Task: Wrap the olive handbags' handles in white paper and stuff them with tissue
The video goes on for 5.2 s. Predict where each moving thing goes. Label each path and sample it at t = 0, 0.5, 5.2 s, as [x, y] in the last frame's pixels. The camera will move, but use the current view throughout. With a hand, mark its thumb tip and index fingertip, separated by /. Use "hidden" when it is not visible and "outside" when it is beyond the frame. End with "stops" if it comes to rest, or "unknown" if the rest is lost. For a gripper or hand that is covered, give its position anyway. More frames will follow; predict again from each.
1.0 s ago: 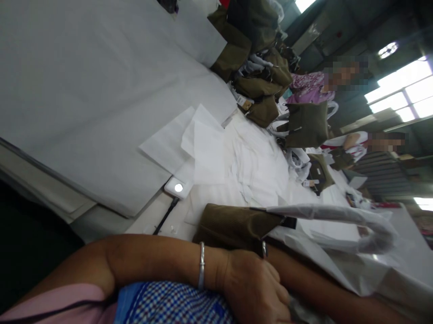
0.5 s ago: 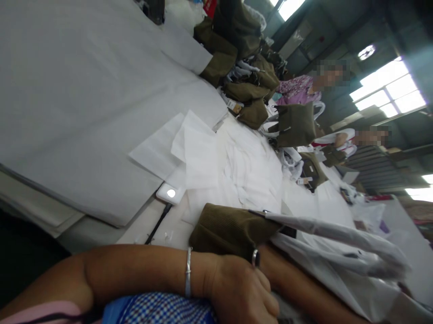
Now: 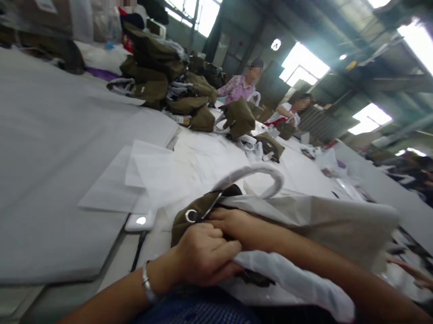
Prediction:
olive handbag with white-wrapped handles: [220, 229] [262, 267] [235, 240]
white stuffing tissue paper: [332, 229] [329, 302] [235, 231]
left hand: [245, 267]/[239, 254] [304, 290]/[317, 272] [226, 244]/[243, 228]
right hand: [211, 246]/[198, 233] outside [277, 224]/[274, 224]

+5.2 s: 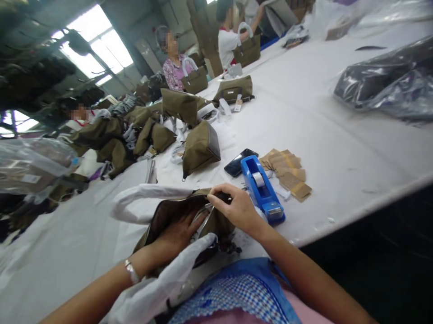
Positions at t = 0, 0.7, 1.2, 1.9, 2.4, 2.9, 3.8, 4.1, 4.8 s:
olive handbag with white-wrapped handles: [186, 236] [178, 249] [180, 245] [182, 264] [174, 251] [172, 242] [168, 270] [169, 267] [172, 257]
left hand: [198, 237]/[208, 212] [211, 211]/[203, 225] unknown
right hand: [212, 196]/[211, 197] [211, 202]/[217, 202] [217, 201]/[229, 206] [227, 205]/[240, 207] [228, 245]/[232, 204] [243, 243]/[236, 236] unknown

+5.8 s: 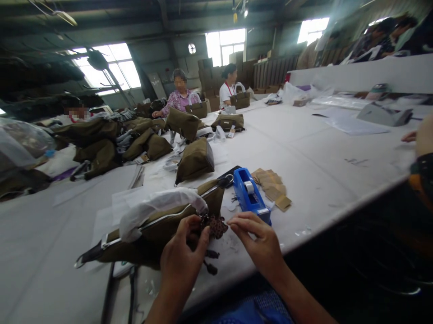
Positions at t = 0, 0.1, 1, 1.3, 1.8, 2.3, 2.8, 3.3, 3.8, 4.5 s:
olive handbag with white-wrapped handles: [162, 232] [162, 233] [161, 234] [161, 234] [160, 233] [158, 235] [146, 241] stops
left hand: [207, 227]/[199, 221] [206, 227]/[199, 221] [204, 230]/[201, 221] [205, 231]/[201, 221] [197, 227]/[199, 221] [199, 223]/[200, 218] [190, 222]/[191, 223] [203, 222]/[212, 217] [213, 225]/[216, 223] [213, 225]/[215, 223]
right hand: [231, 227]/[226, 225] [235, 221]/[227, 218] [228, 222]/[222, 220] [226, 223]/[220, 221] [223, 220]/[216, 218] [216, 217]/[211, 216] [239, 216]/[238, 213] [225, 217]/[223, 206] [222, 220]/[220, 216] [219, 221]/[215, 220]

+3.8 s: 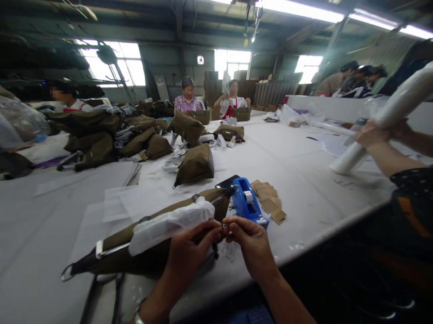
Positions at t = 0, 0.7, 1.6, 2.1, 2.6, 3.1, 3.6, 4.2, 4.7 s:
olive handbag with white-wrapped handles: [156, 241] [156, 241] [156, 241] [157, 242] [157, 240] [159, 237] [168, 228] [162, 239] [155, 246]
left hand: [219, 230]/[222, 227] [218, 229]/[222, 227] [215, 227]/[218, 226] [191, 235]/[191, 223] [185, 225]/[182, 217] [177, 221]/[175, 206] [173, 211]/[178, 206] [145, 213]/[164, 198] [146, 215]/[164, 204]
right hand: [228, 225]/[225, 221] [225, 226]/[221, 225] [223, 228]/[218, 226] [233, 222]/[230, 211] [195, 230]/[193, 192] [197, 209]/[202, 208] [217, 202]/[214, 193] [191, 216]/[186, 209] [195, 211]/[188, 206]

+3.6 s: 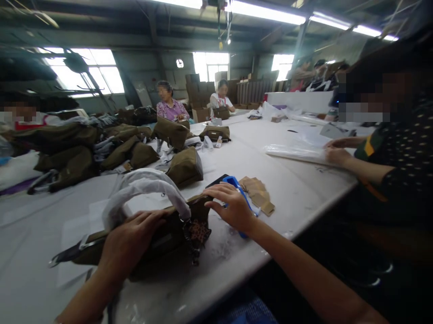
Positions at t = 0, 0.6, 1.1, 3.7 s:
olive handbag with white-wrapped handles: [152, 238] [146, 250] [141, 255] hidden
left hand: [159, 220]/[165, 214] [124, 227]/[141, 209] [125, 229]/[143, 215] unknown
right hand: [203, 204]/[199, 196] [176, 222]/[171, 215] [180, 216]/[173, 212] [186, 197]/[189, 200]

